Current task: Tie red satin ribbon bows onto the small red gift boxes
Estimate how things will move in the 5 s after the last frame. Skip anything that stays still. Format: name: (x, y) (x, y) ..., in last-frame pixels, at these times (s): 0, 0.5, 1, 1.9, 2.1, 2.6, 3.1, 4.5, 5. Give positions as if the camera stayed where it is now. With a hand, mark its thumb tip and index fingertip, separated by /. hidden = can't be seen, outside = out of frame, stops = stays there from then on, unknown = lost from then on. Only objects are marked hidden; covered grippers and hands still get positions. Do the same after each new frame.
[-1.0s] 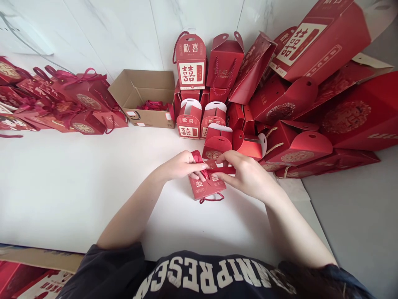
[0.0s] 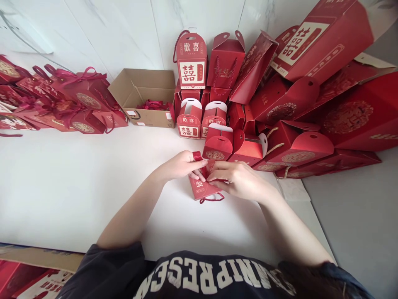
left hand: (212, 165)/(208, 173) (206, 179)/(207, 178) (201, 173)/(208, 172) (199, 174)/(202, 177) (199, 174)/(202, 177) (198, 175)/(203, 176) (199, 174)/(203, 176) (201, 175)/(204, 176) (196, 171)/(194, 173)
right hand: (214, 181)/(210, 183) (214, 172)/(212, 175) (213, 173)/(204, 169) (212, 173)/(207, 171) (211, 174)/(207, 175) (213, 171)/(211, 171) (211, 169)/(209, 169) (224, 165)/(213, 164) (212, 169)/(212, 167)

